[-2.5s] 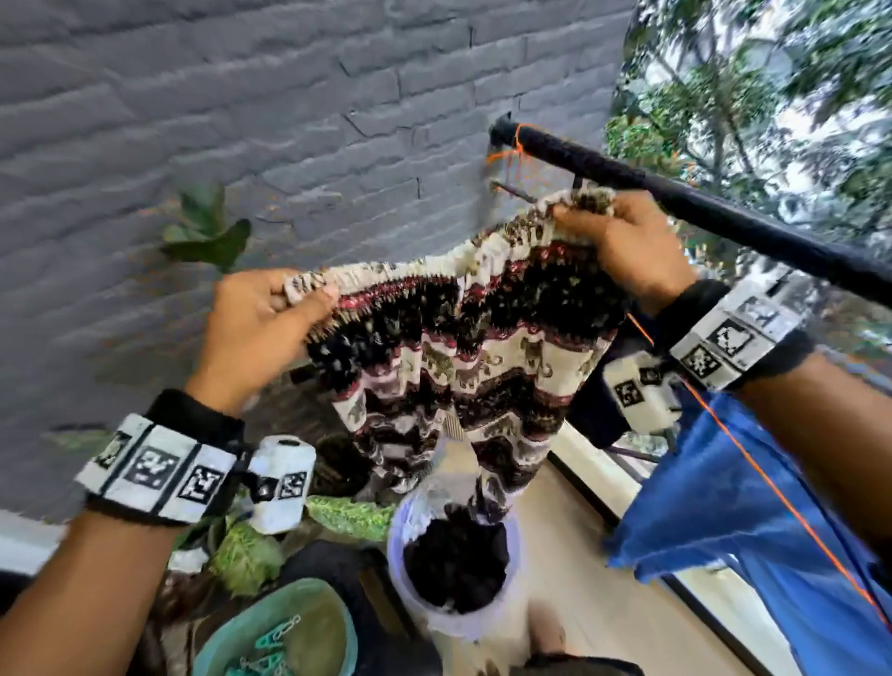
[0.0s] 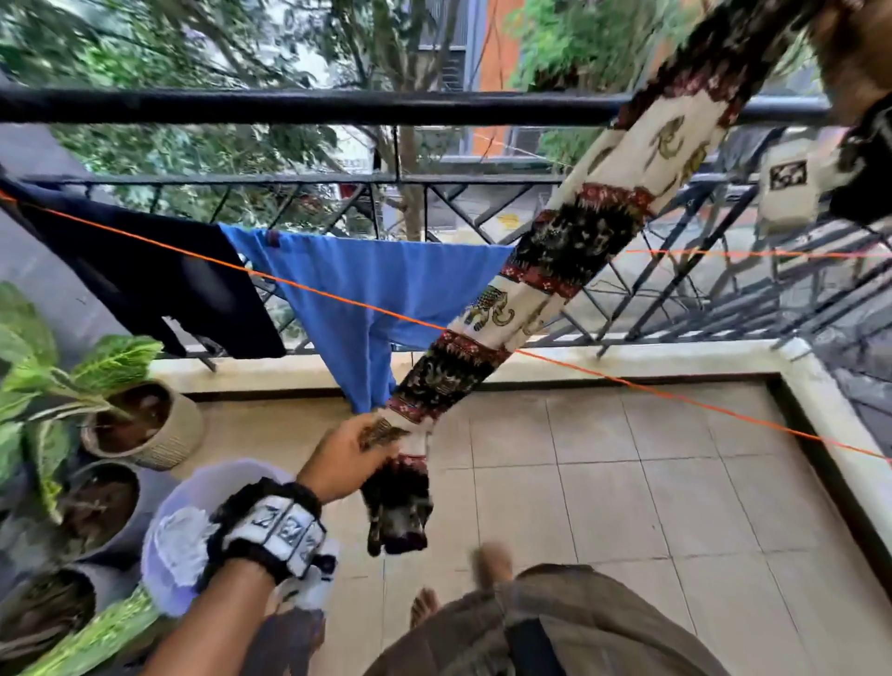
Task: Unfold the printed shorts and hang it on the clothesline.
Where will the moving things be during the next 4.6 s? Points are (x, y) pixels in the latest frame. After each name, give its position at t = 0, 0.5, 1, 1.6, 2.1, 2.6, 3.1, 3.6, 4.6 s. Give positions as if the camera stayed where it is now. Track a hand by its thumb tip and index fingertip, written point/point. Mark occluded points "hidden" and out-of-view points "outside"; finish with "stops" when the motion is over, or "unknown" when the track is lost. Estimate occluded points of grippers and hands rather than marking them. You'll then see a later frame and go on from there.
elephant-print shorts: hidden (578, 231) (684, 251) (692, 283) (680, 246) (718, 150) (701, 144) (634, 258) (642, 287)

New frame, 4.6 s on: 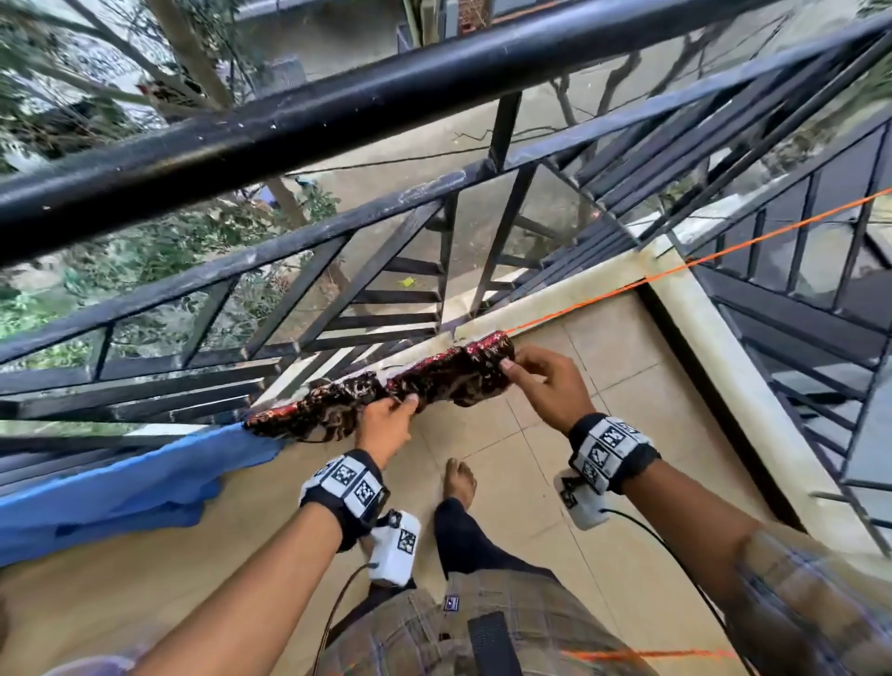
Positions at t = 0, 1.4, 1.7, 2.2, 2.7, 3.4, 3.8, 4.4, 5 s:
elephant-print shorts: (397, 390) (457, 357) (416, 374) (380, 389) (378, 396) (339, 398) (391, 392) (473, 371) (445, 365)
left hand: (414, 391)/(400, 403) (397, 332)/(380, 319) (304, 420)/(292, 437) (299, 419)/(288, 418) (281, 430)/(265, 463) (215, 377)/(208, 369) (271, 411)/(274, 400) (431, 396)/(424, 357) (317, 412)/(315, 383)
right hand: (507, 360)/(513, 376) (566, 245)/(576, 252) (455, 367)/(463, 374) (377, 389)/(406, 416) (371, 396)/(391, 408) (368, 288)/(384, 310) (504, 346)/(498, 333) (590, 322)/(571, 321) (477, 348)/(459, 326)

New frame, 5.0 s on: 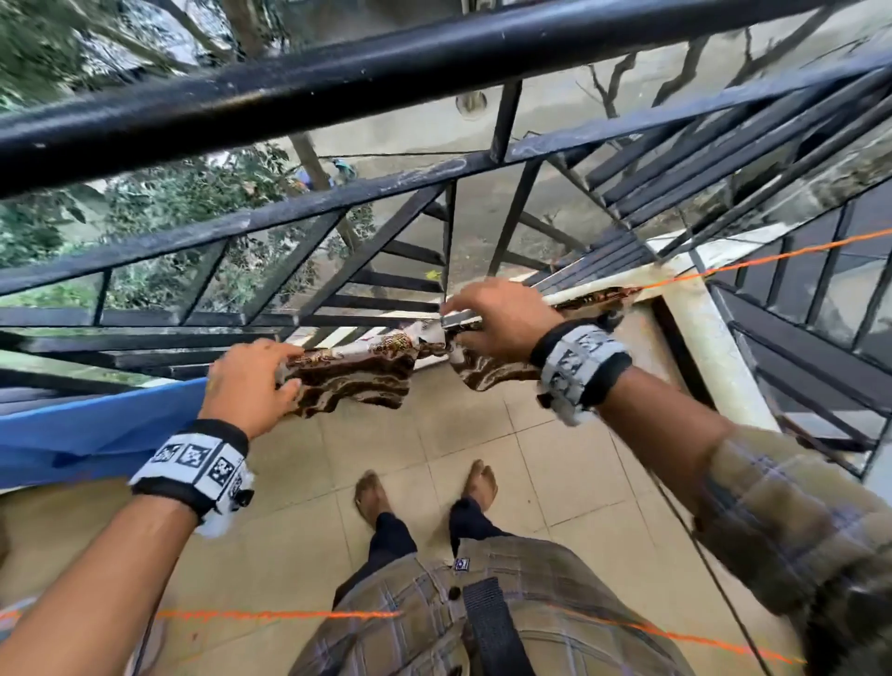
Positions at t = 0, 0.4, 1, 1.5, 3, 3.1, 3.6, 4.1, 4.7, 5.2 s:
elephant-print shorts: (425, 351) (421, 347) (426, 354) (432, 355) (454, 345) (452, 348) (488, 358) (477, 336) (482, 349) (435, 340)
left hand: (295, 381)/(298, 353) (249, 369)/(268, 357) (248, 368)/(274, 352) (253, 374)/(258, 369) (493, 361)/(485, 370) (489, 368)/(481, 370) (480, 315)/(465, 299) (481, 340)/(476, 320) (451, 343)/(453, 325) (304, 404)/(312, 374)
right hand: (457, 338)/(443, 313) (450, 323)/(443, 317) (454, 317)/(433, 305) (455, 319)/(451, 318) (631, 315)/(635, 326) (649, 308)/(654, 319) (668, 243)/(667, 239) (653, 295)/(633, 288) (677, 299)/(659, 287) (528, 273)/(520, 269)

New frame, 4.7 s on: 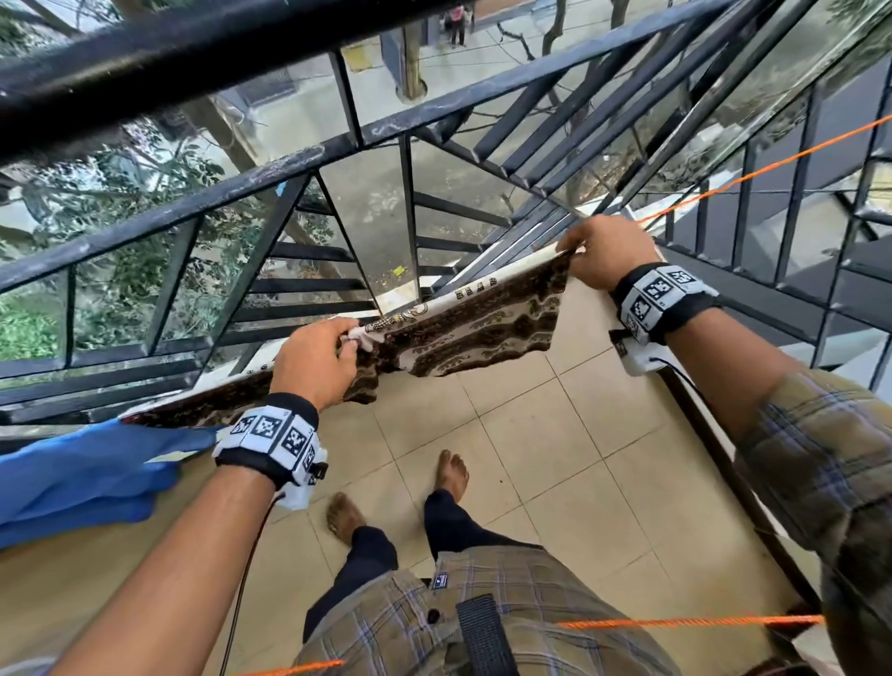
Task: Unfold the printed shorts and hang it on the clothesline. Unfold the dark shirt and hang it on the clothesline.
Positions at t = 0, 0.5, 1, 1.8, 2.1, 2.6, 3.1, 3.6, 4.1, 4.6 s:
elephant-print shorts: (404, 342) (353, 341) (353, 341) hidden hidden hidden hidden hidden hidden hidden
left hand: (349, 343)/(353, 323) (167, 437)/(174, 403) outside outside outside outside outside outside outside outside
right hand: (573, 262)/(557, 253) (393, 259)/(390, 256) outside outside outside outside outside outside outside outside

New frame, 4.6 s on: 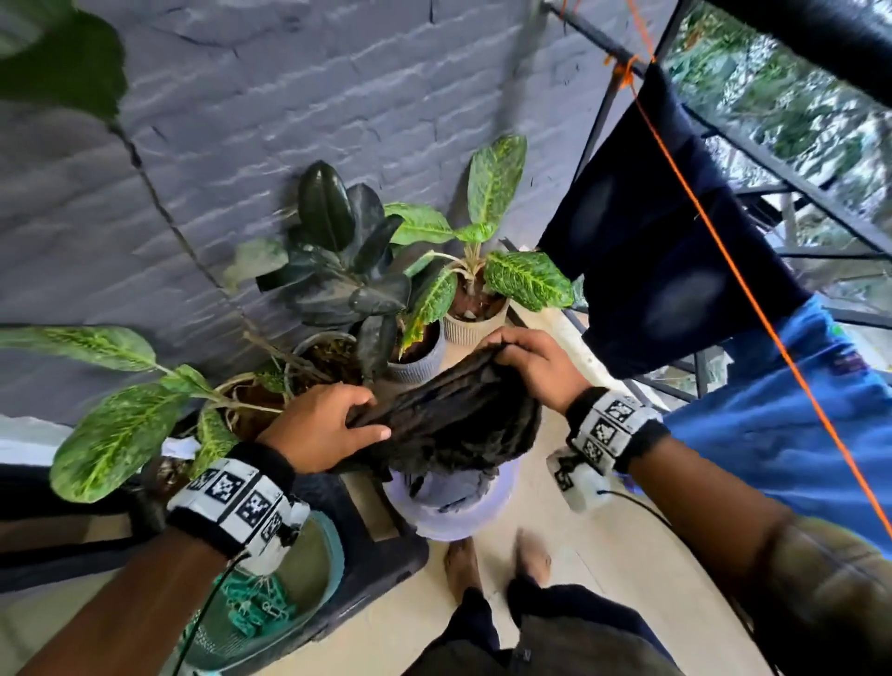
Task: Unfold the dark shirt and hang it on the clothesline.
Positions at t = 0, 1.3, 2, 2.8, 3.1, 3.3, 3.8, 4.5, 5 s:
dark plaid shirt: (453, 415) (470, 425) (467, 417) (469, 428) (456, 448) (452, 458) (488, 437) (883, 585) outside
left hand: (390, 427)/(368, 426) (432, 417)/(429, 402) (418, 388)/(398, 386) (405, 429)/(391, 398) (382, 417)/(384, 406) (388, 429)/(382, 407) (378, 415)/(371, 389) outside outside
right hand: (496, 357)/(479, 356) (442, 343)/(451, 347) (524, 393)/(537, 368) (562, 379)/(590, 385) (556, 406)/(551, 390) (540, 427)/(548, 423) (610, 361)/(617, 368) outside outside

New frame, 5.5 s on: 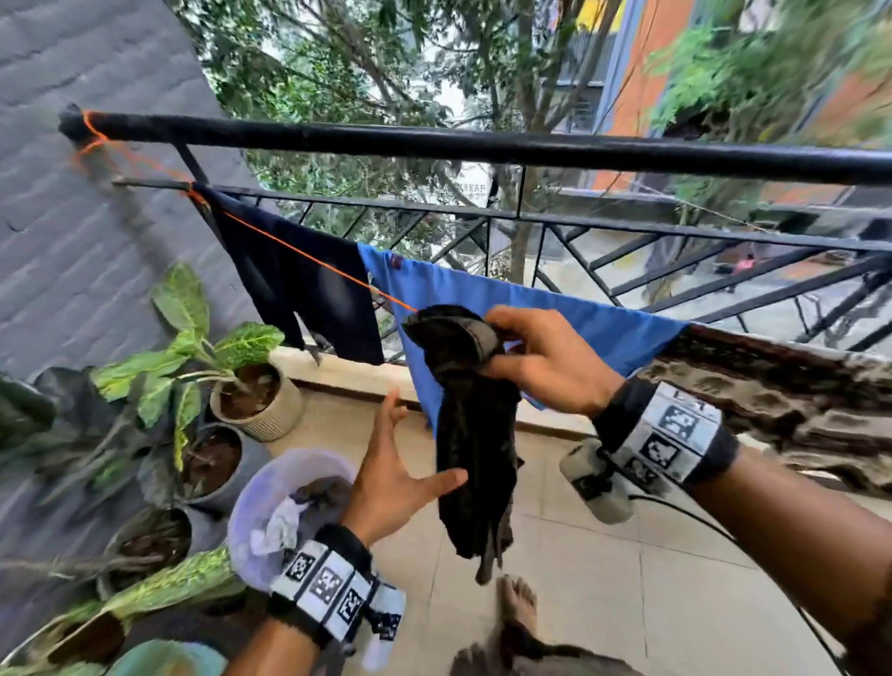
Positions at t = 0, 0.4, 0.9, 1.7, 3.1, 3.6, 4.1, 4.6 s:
dark plaid shirt: (474, 432) (502, 312) (636, 328) (682, 334) (777, 332) outside outside outside
left hand: (468, 475)/(406, 396) (485, 476)/(461, 419) (524, 480)/(519, 459) (537, 561)/(531, 510) (803, 218)/outside (880, 371)/outside outside outside
right hand: (483, 365)/(489, 356) (562, 215)/(549, 153) (828, 108)/(808, 75) (891, 131)/outside (882, 347)/(869, 308) outside outside outside

